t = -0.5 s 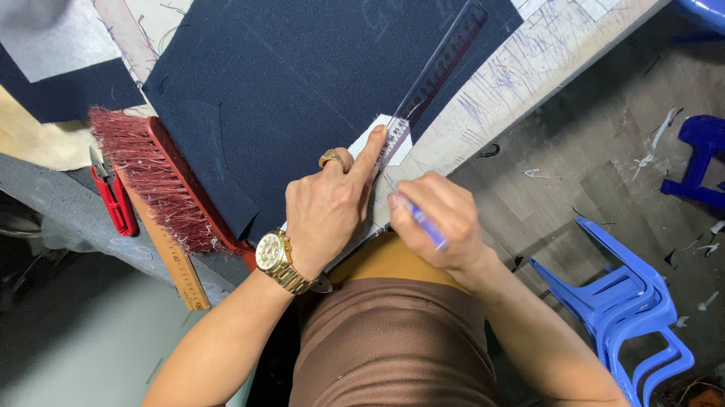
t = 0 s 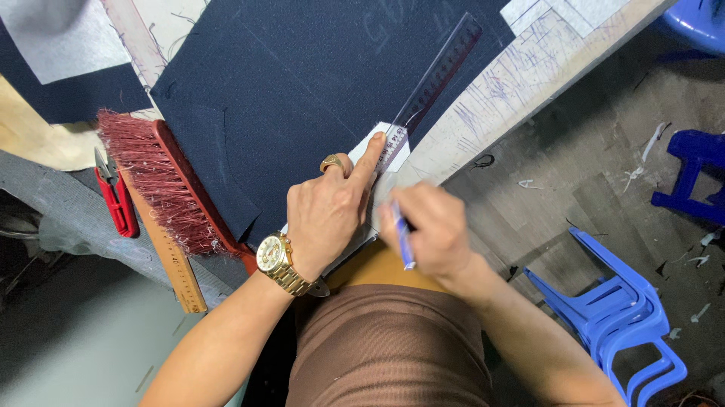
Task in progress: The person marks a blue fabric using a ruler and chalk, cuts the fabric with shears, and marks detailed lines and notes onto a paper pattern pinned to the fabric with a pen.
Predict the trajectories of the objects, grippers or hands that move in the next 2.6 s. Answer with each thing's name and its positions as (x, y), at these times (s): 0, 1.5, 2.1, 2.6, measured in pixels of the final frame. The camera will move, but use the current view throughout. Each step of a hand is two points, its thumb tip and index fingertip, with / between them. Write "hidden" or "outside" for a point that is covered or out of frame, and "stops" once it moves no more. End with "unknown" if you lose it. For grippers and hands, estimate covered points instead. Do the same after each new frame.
clear plastic ruler: (417, 104) (414, 107) (516, 165) (515, 149)
blue ballpoint pen: (401, 232) outside stops
left hand: (365, 176)/(380, 135) (426, 107)/(411, 100) (513, 161)/(475, 159) (526, 141)/(494, 142)
right hand: (386, 207)/(385, 202) outside outside outside

